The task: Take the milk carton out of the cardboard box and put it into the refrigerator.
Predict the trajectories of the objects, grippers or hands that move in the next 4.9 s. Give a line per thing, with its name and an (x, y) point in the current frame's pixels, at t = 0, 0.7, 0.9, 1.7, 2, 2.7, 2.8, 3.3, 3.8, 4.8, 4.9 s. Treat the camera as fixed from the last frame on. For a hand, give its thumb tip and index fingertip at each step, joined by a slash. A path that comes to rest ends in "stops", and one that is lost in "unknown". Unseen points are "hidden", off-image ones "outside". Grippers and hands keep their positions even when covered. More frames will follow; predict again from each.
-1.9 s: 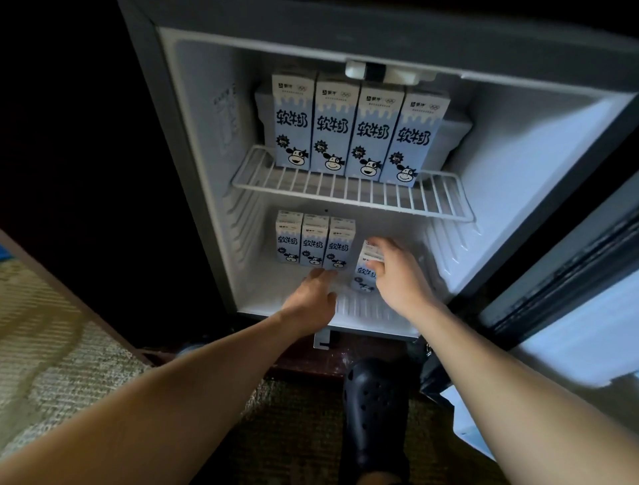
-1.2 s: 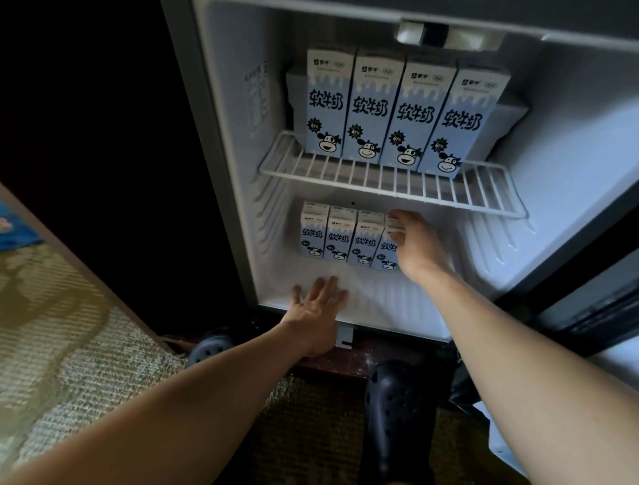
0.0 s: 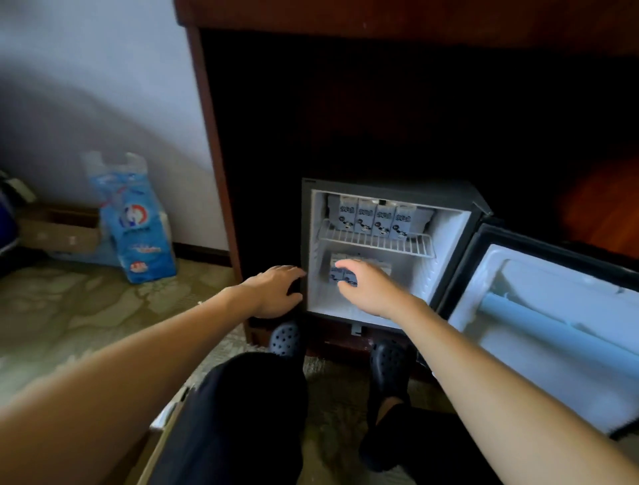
blue and white milk carton: hidden (138, 424) (138, 424) (160, 414) (137, 415) (204, 299) (239, 287) (364, 279) (384, 284) (393, 279) (393, 279)
left hand: (301, 292)/(305, 266) (90, 408)/(96, 387) (109, 424)/(109, 414) (164, 421)/(151, 424) (142, 416)/(136, 403) (180, 284)/(181, 272) (219, 271)/(220, 261) (361, 290)/(355, 286) (373, 287)/(371, 280) (367, 293)/(383, 264) (368, 294)/(382, 263)
right hand: (341, 279)/(336, 260) (120, 374)/(117, 354) (122, 405)/(117, 387) (154, 395)/(153, 385) (160, 391)/(156, 376) (195, 295)/(198, 280) (229, 282)/(236, 267) (361, 268)/(366, 261) (384, 277)/(388, 271) (402, 274)/(400, 264) (402, 273)/(400, 263)

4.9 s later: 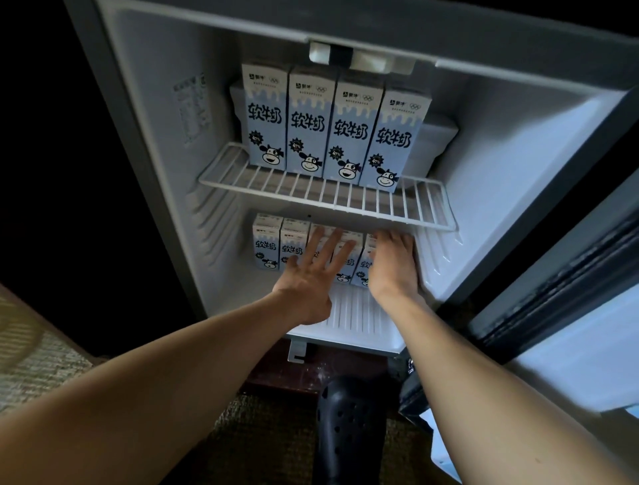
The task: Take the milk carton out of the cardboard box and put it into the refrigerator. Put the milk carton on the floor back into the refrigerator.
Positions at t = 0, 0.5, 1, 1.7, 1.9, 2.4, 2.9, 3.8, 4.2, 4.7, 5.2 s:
left hand: (320, 292)/(347, 237) (325, 290)/(348, 234) (318, 318)/(356, 266) outside/(568, 370) unknown
right hand: (383, 255)/(379, 235) (373, 256)/(375, 231) (382, 300)/(376, 250) unknown

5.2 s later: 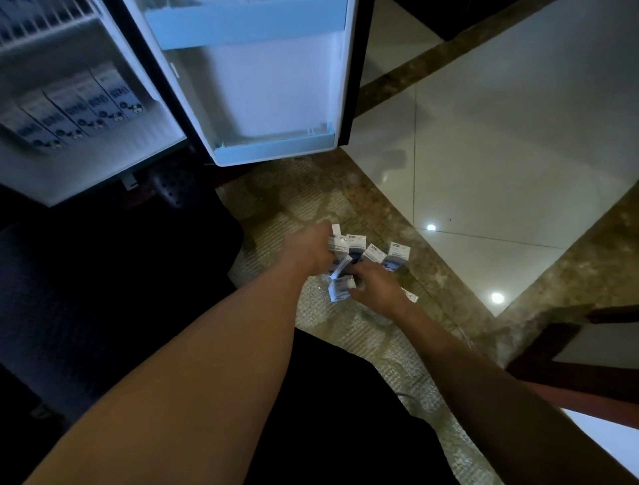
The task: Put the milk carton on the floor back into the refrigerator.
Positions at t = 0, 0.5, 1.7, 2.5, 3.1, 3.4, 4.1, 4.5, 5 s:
blue and white milk carton: (337, 250) (332, 259) (156, 109) outside outside outside outside outside outside
blue and white milk carton: (341, 289) (343, 289) (237, 118) (39, 85) outside outside outside outside outside
left hand: (331, 254)/(330, 237) (331, 264)/(325, 244) (174, 110)/(166, 92) outside outside outside outside outside outside
right hand: (349, 290)/(342, 282) (352, 296)/(339, 279) (248, 125)/(242, 97) (57, 92)/(42, 73) outside outside outside outside outside

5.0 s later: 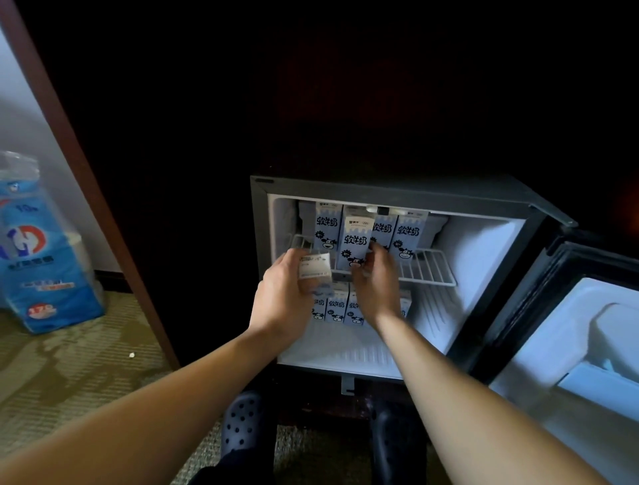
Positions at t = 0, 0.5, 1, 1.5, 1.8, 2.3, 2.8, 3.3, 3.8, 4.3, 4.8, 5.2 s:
blue and white milk carton: (316, 272) (320, 246) (321, 232) (326, 235) stops
left hand: (307, 280)/(309, 254) (307, 260)/(310, 222) (311, 233)/(312, 231) (315, 244)/(313, 236) (320, 250)/(314, 241) (328, 295)/(326, 262) outside/(626, 350) outside outside outside outside outside
right hand: (354, 264)/(367, 242) (356, 264)/(364, 245) (356, 264)/(364, 247) (358, 262)/(363, 250) (357, 265)/(361, 253) (366, 315)/(377, 269) outside outside outside outside outside outside

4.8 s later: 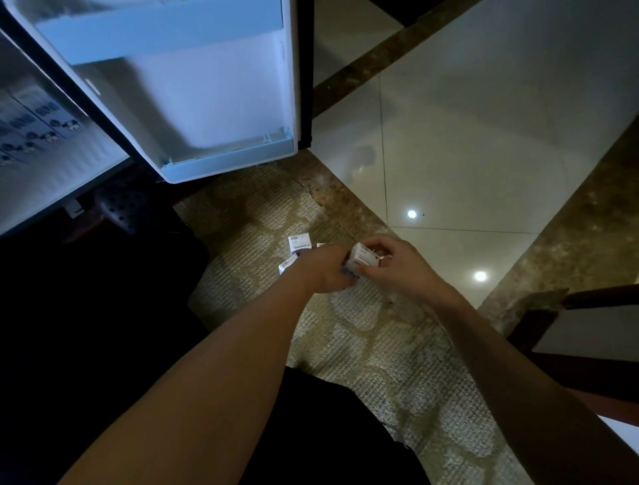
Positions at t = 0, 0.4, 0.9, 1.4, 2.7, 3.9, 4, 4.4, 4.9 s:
blue and white milk carton: (360, 260) (328, 242) (326, 235) (300, 179) outside outside outside outside outside
blue and white milk carton: (369, 261) (369, 261) (372, 263) (369, 201) outside outside outside outside outside
left hand: (354, 281)/(355, 258) (330, 253)/(323, 230) (327, 242)/(322, 223) (306, 181)/(292, 163) outside outside outside outside outside
right hand: (356, 269)/(359, 247) (373, 258)/(371, 237) (376, 270)/(374, 253) (369, 209)/(369, 181) outside outside outside outside outside

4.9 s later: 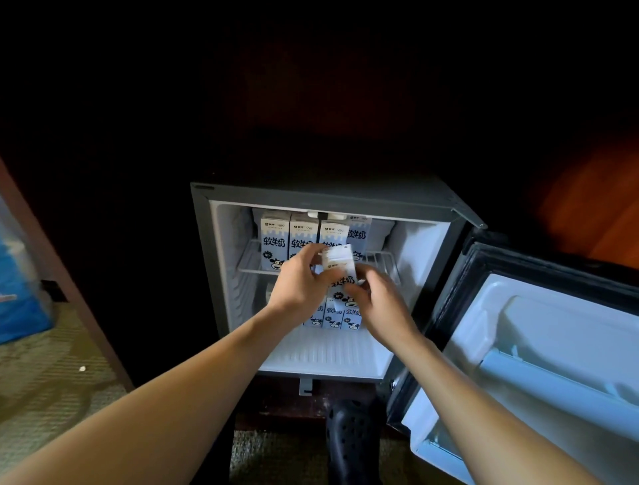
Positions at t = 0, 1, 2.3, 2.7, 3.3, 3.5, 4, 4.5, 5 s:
blue and white milk carton: (340, 274) (360, 249) (356, 252) stops
left hand: (341, 267)/(331, 248) (322, 288)/(327, 292) outside outside outside outside outside outside outside
right hand: (344, 280)/(345, 267) (362, 270)/(368, 266) outside outside outside outside outside outside outside

